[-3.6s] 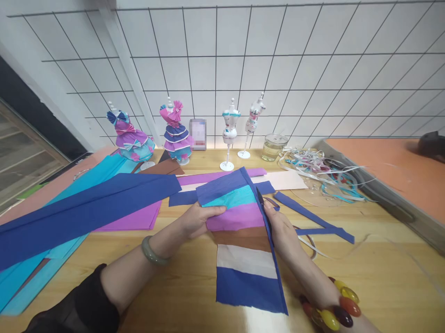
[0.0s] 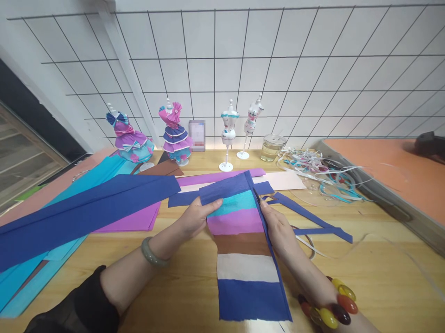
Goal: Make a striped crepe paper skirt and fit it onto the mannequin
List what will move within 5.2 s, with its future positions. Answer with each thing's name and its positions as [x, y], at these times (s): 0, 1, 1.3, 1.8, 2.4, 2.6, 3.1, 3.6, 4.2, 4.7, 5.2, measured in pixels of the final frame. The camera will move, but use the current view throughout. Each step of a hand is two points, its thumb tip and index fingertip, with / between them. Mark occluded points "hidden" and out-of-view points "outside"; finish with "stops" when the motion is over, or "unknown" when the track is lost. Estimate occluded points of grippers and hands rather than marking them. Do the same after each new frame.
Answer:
striped crepe paper panel: [242, 244] [241, 250] [240, 251] [240, 251] [243, 252] [241, 252] [242, 259] stops
left hand: [222, 200]/[225, 191] [224, 208]/[224, 195] [224, 208]/[224, 194] [224, 208]/[224, 196] [224, 208]/[225, 196] [224, 207]/[225, 196] [229, 212]/[233, 203] [228, 212]/[231, 202] [230, 213]/[233, 203] [231, 217]/[233, 204] [230, 217]/[232, 200]

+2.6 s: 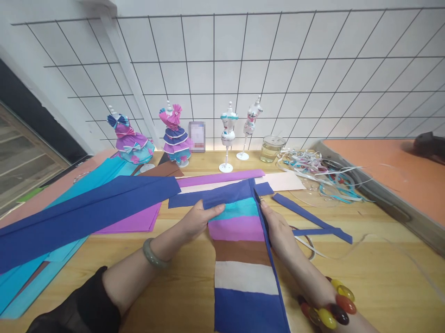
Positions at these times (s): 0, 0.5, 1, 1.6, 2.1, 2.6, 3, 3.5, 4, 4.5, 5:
striped crepe paper panel: [241, 253] [242, 259] [241, 259] [242, 259] [242, 261] [242, 261] [239, 260] [234, 258] [224, 264] [233, 203] [232, 188]
scissors: [261, 205] [263, 204] [263, 204] [263, 204] [263, 204] [263, 204] [269, 203] [279, 212] [280, 226] stops
left hand: [224, 208]/[225, 197] [229, 213]/[233, 204] [228, 213]/[231, 203] [229, 214]/[233, 204] [230, 218]/[233, 205] [230, 218]/[232, 201] [231, 217]/[235, 205] [227, 209]/[228, 205] [227, 215]/[232, 206] [213, 222]/[223, 212] [199, 186]/[201, 179]
right hand: [261, 200]/[243, 209] [262, 199]/[245, 206] [262, 199]/[246, 208] [262, 199]/[248, 209] [264, 199]/[247, 208] [264, 199]/[249, 205] [272, 196]/[263, 212] [274, 209]/[281, 222] [232, 207]/[237, 204] [268, 166]/[273, 173] [277, 181]/[278, 185]

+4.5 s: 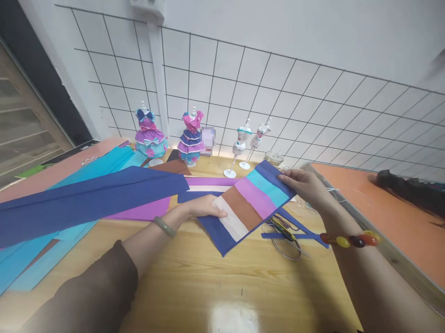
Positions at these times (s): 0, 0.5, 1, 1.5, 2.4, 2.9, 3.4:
striped crepe paper panel: [245, 203] [241, 192] [244, 196] [243, 196] [243, 193] [245, 200] [279, 253]
left hand: [228, 217]/[234, 210] [215, 185]/[214, 180] [214, 182]/[216, 182] [213, 179]/[210, 185] [212, 180]/[211, 186] [237, 196]/[243, 200] [285, 249]/[291, 265]
right hand: [278, 177]/[279, 183] [280, 190]/[279, 194] [280, 195]/[280, 199] [280, 197]/[279, 201] [279, 197]/[279, 202] [304, 192]/[292, 194] [291, 196]/[263, 208]

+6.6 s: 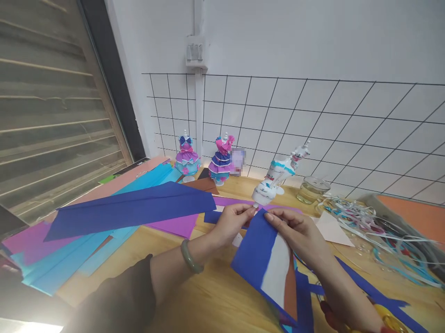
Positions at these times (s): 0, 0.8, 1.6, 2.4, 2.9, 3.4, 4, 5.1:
striped crepe paper panel: [275, 268] [279, 267] [282, 268] [286, 269] [276, 261] [270, 254] [268, 258] [275, 271]
white mini mannequin with teal trim: [271, 185] [275, 187] [279, 189] [282, 192] [282, 192] [281, 192] [281, 193] [270, 198]
left hand: [258, 207]/[260, 215] [260, 208]/[266, 221] [261, 208]/[266, 223] [272, 220]/[276, 222] [270, 217]/[272, 226] [258, 202]/[269, 224] [266, 211]/[262, 205] [262, 217]/[261, 195]
right hand: [266, 216]/[262, 219] [273, 214]/[269, 216] [275, 213]/[271, 219] [275, 213]/[273, 222] [274, 213]/[272, 222] [272, 214]/[276, 224] [269, 213]/[266, 213] [263, 219]/[257, 214]

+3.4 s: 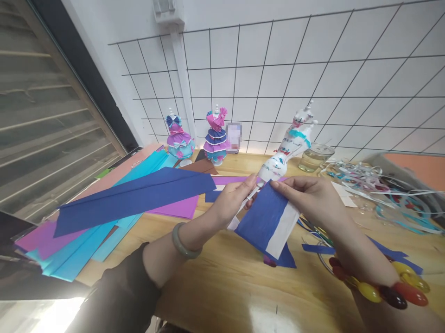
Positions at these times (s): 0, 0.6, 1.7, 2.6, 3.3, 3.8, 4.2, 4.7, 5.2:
striped crepe paper panel: [270, 225] [268, 228] [275, 240] [274, 242] [276, 240] [277, 240] [281, 240] [278, 240] [276, 240]
white mini mannequin with teal trim: [280, 161] [279, 163] [267, 169] [265, 165] [267, 163] stops
left hand: [254, 175]/[268, 196] [263, 183]/[260, 178] [259, 190]/[258, 167] [257, 189]/[255, 163] [257, 190]/[255, 163] [258, 188]/[255, 162] stops
right hand: [270, 185]/[275, 195] [267, 186]/[264, 186] [261, 192]/[256, 188] [262, 194]/[257, 192] [266, 195]/[256, 191] [267, 194]/[258, 191] [267, 192]/[263, 191] stops

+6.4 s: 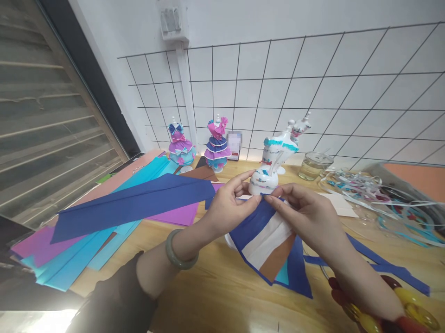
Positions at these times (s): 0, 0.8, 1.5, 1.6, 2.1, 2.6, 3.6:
right hand: [268, 198]/[270, 200] [264, 200]/[264, 197] [265, 201]/[262, 203] [265, 201]/[265, 205] [266, 202]/[268, 207] [267, 202]/[274, 208] [263, 203]/[264, 207]

